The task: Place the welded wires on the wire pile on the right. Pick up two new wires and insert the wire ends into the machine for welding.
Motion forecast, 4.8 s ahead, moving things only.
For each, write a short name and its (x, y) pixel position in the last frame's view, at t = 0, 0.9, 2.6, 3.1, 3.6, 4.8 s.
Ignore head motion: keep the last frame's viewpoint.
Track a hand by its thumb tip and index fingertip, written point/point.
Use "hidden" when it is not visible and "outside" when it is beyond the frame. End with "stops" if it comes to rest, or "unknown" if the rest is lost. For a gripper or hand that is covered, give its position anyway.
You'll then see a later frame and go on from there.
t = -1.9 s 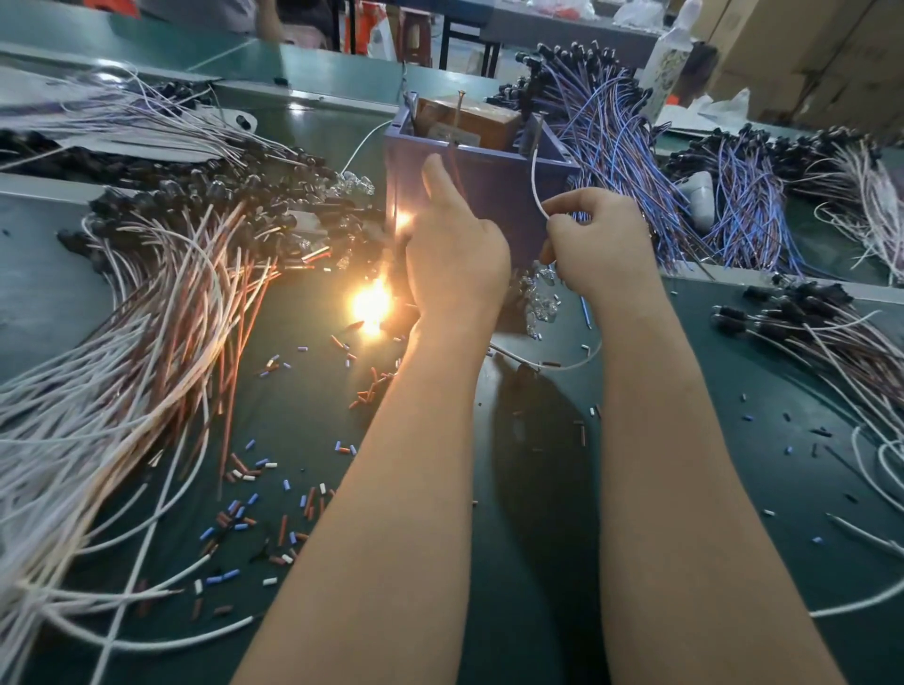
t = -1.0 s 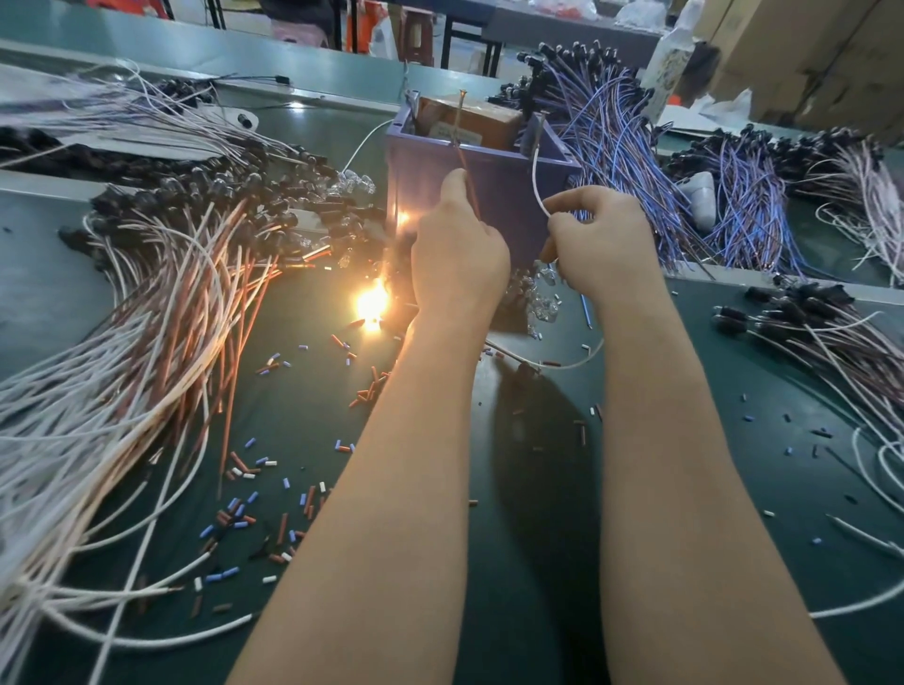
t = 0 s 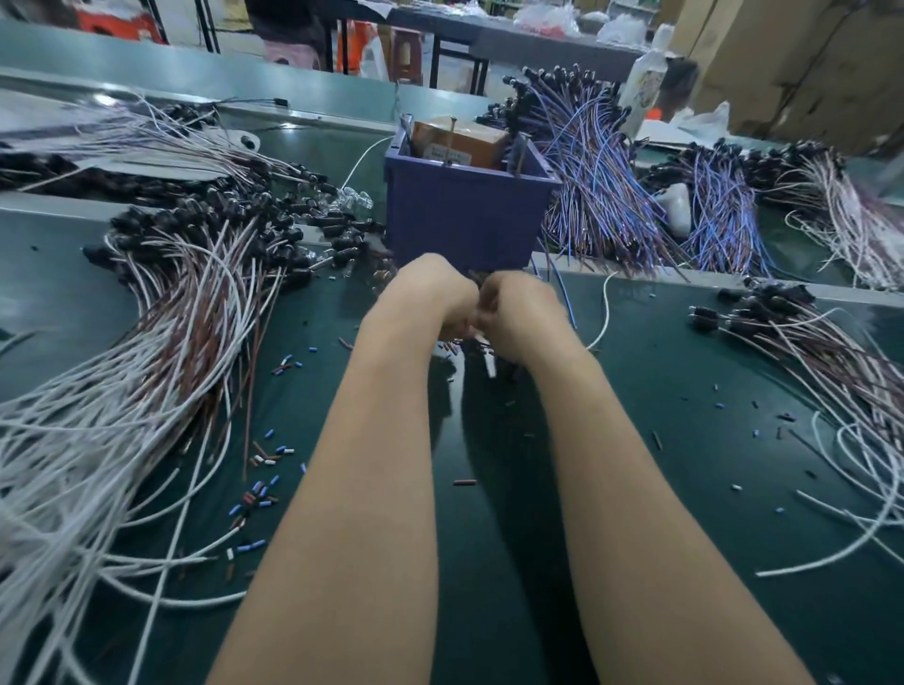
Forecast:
white and brown wire pair with bulb socket: (487, 346) (891, 391) hidden hidden hidden hidden
white and brown wire pair with bulb socket: hidden hidden (280, 310) (466, 175) (484, 201) (493, 320)
left hand: (461, 290)/(460, 321) (898, 328)/(893, 344) (295, 143)/(294, 125) (426, 69)/(441, 125) (455, 173)/(482, 185) (471, 266)/(483, 253)
right hand: (475, 306)/(478, 303) outside unknown

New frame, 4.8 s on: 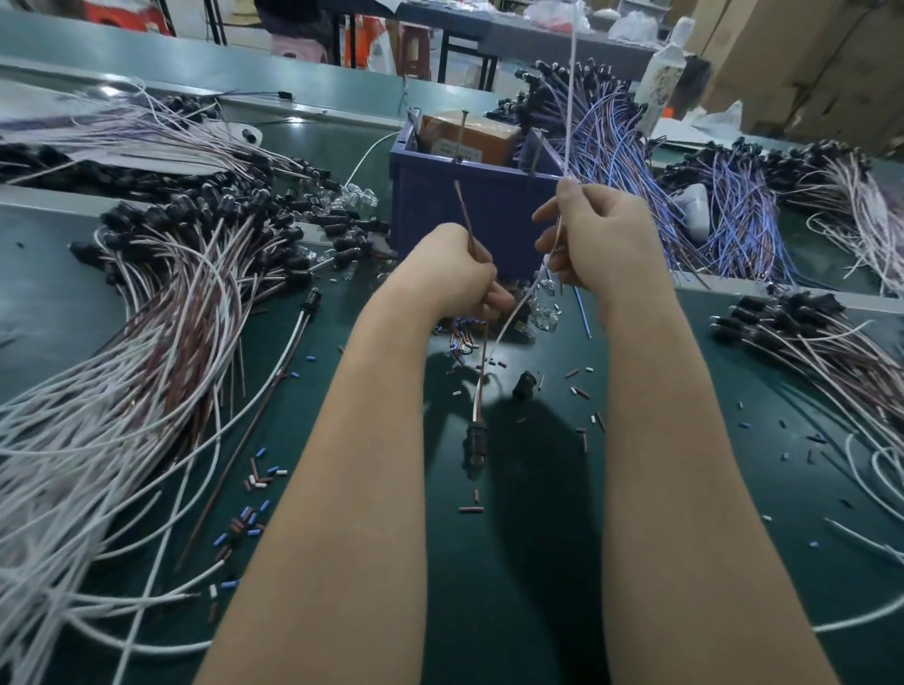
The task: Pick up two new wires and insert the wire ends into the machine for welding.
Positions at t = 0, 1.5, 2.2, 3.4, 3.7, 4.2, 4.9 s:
white and brown wire pair with bulb socket: (503, 329) (492, 291) (492, 273) (515, 302) (513, 221) (515, 229) (480, 309)
left hand: (480, 270)/(493, 257) (373, 209)/(399, 205) (453, 145)/(475, 139) (491, 238)/(505, 246) (472, 222)/(491, 229) (500, 229)/(508, 236) (493, 240)/(504, 261)
right hand: (565, 179)/(536, 216) (722, 163)/(670, 171) (614, 105)/(599, 109) (607, 169)/(611, 171) (650, 171)/(643, 186) (541, 176)/(536, 207) (469, 290)/(476, 290)

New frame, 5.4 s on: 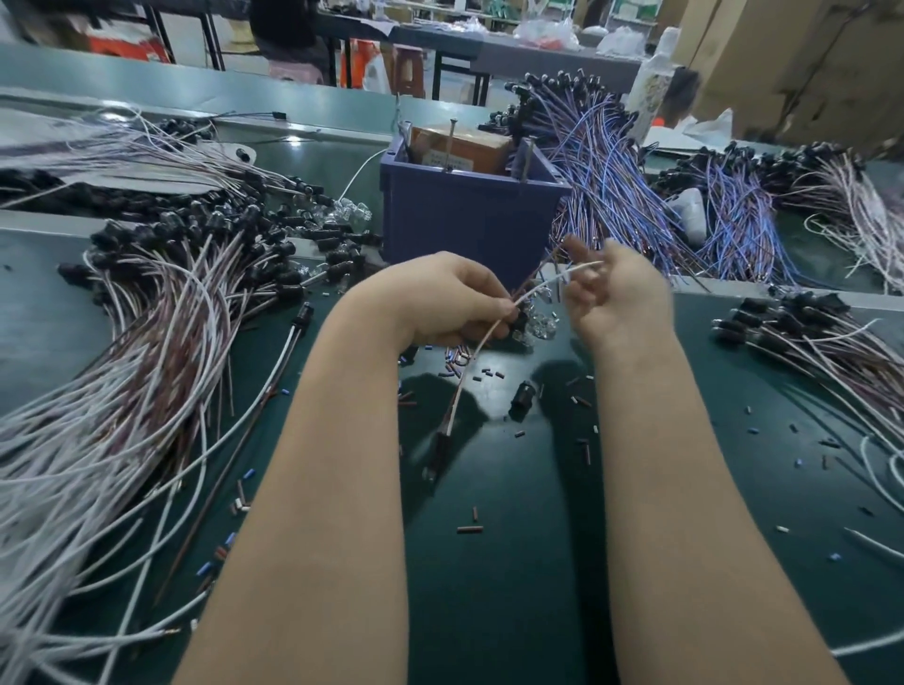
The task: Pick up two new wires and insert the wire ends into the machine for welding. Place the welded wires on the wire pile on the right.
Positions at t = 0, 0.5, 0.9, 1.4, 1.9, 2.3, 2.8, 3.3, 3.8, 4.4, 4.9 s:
white and brown wire pair with bulb socket: (506, 314) (471, 265) (481, 284) (475, 265) (478, 258) (482, 260) (484, 260) (508, 312) (521, 295) (505, 199) outside
left hand: (511, 306)/(516, 318) (458, 260)/(469, 268) (479, 273)/(485, 288) (457, 246)/(462, 260) (461, 236)/(457, 231) (470, 238)/(468, 235) (471, 239)/(471, 235) (546, 294)/(549, 325) (502, 258)/(495, 297) (482, 186)/(503, 242) outside
right hand: (598, 245)/(590, 250) (608, 196)/(600, 179) (578, 217)/(566, 237) (594, 202)/(584, 214) (580, 210)/(555, 218) (559, 217)/(543, 229) (555, 216)/(540, 228) (639, 251)/(629, 233) (517, 154)/(498, 225) (522, 202)/(502, 222) outside

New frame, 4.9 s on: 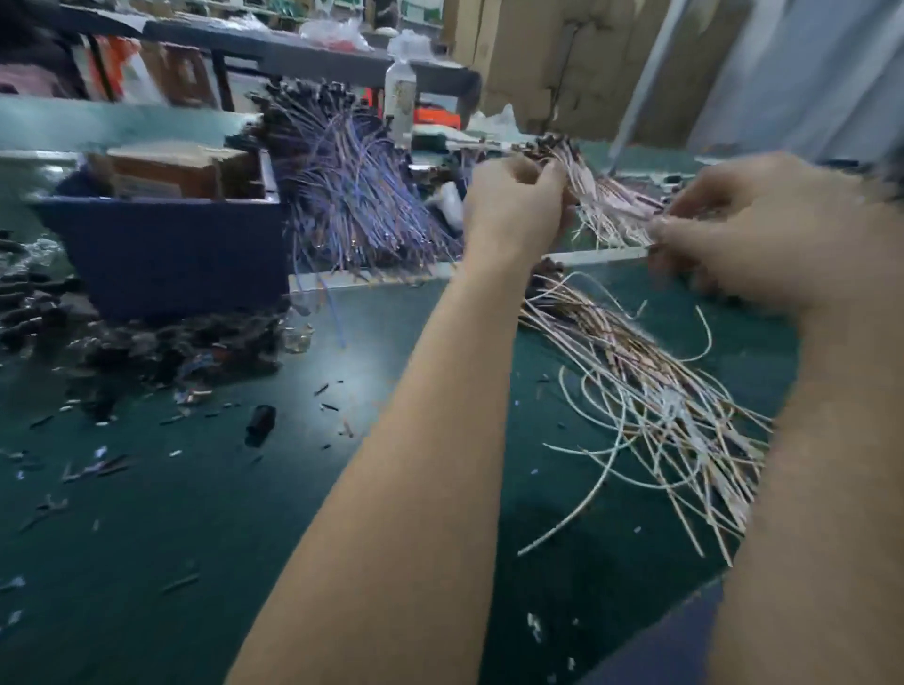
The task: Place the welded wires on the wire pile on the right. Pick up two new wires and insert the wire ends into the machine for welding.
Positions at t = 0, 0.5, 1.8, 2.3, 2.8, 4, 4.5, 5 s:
white and brown wire pair with bulb socket: (607, 212) (613, 354) hidden hidden hidden hidden hidden hidden
white and brown wire pair with bulb socket: hidden hidden outside (154, 267) (224, 328) (214, 348) (259, 371) (299, 412)
left hand: (548, 177)/(561, 204) (584, 326)/(579, 338) outside (106, 226)/(143, 238) (227, 319)/(237, 347) (190, 297)/(210, 330) (229, 350)/(250, 346) (229, 331)/(240, 346)
right hand: (636, 221)/(650, 248) (627, 360)/(629, 355) (56, 296)/(57, 265) (230, 295)/(239, 311) (205, 274)/(197, 290) (247, 255)/(240, 257) (246, 282)/(220, 286) (266, 233)/(251, 270)

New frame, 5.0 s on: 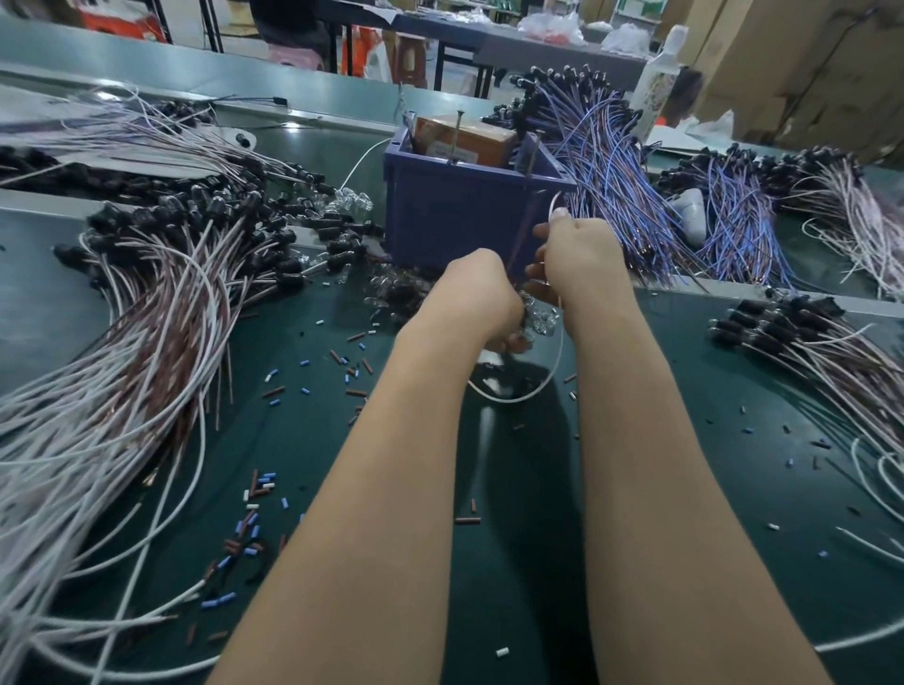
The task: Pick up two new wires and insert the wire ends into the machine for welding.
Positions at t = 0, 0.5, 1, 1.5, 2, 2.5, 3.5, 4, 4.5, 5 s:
white and brown wire pair with bulb socket: (534, 391) (495, 401) (486, 420) (487, 421) (493, 417) (499, 418) (498, 419) (497, 419) (506, 411) (451, 368)
left hand: (494, 298)/(501, 314) (486, 258)/(483, 284) (445, 236)/(449, 258) (460, 236)/(461, 254) (468, 239)/(466, 256) (478, 245)/(474, 258) (469, 254)/(465, 257) (471, 255)/(470, 252) (524, 343)/(522, 365) (414, 247)/(415, 253)
right hand: (554, 211)/(526, 244) (510, 207)/(505, 237) (519, 251)/(514, 263) (511, 256)/(488, 216) (517, 259)/(493, 213) (519, 260)/(491, 220) (512, 264)/(484, 241) (514, 267)/(486, 246) (567, 233)/(574, 203) (422, 357)/(459, 347)

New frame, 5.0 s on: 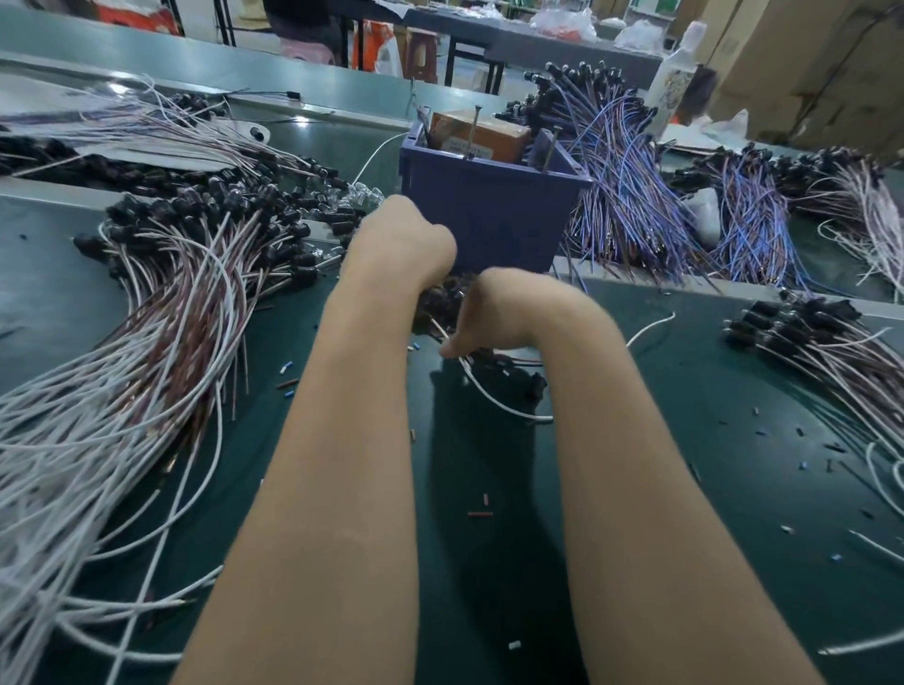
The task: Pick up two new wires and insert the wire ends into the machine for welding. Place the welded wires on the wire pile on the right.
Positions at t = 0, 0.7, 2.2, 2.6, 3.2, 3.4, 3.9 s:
white and brown wire pair with bulb socket: (463, 364) (515, 264) hidden hidden hidden hidden hidden
white and brown wire pair with bulb socket: hidden hidden hidden hidden (339, 289) (398, 272) (499, 244)
left hand: (429, 242)/(429, 249) (490, 176)/(507, 197) (636, 218)/(648, 210) (287, 141)/(293, 121) (344, 93)/(358, 82) (520, 146)/(547, 196) (480, 220)/(513, 232)
right hand: (435, 353)/(472, 343) (505, 281)/(505, 304) (623, 280)/(619, 291) (336, 254)/(322, 254) (423, 195)/(412, 197) (619, 149)/(611, 143) (544, 236)/(552, 274)

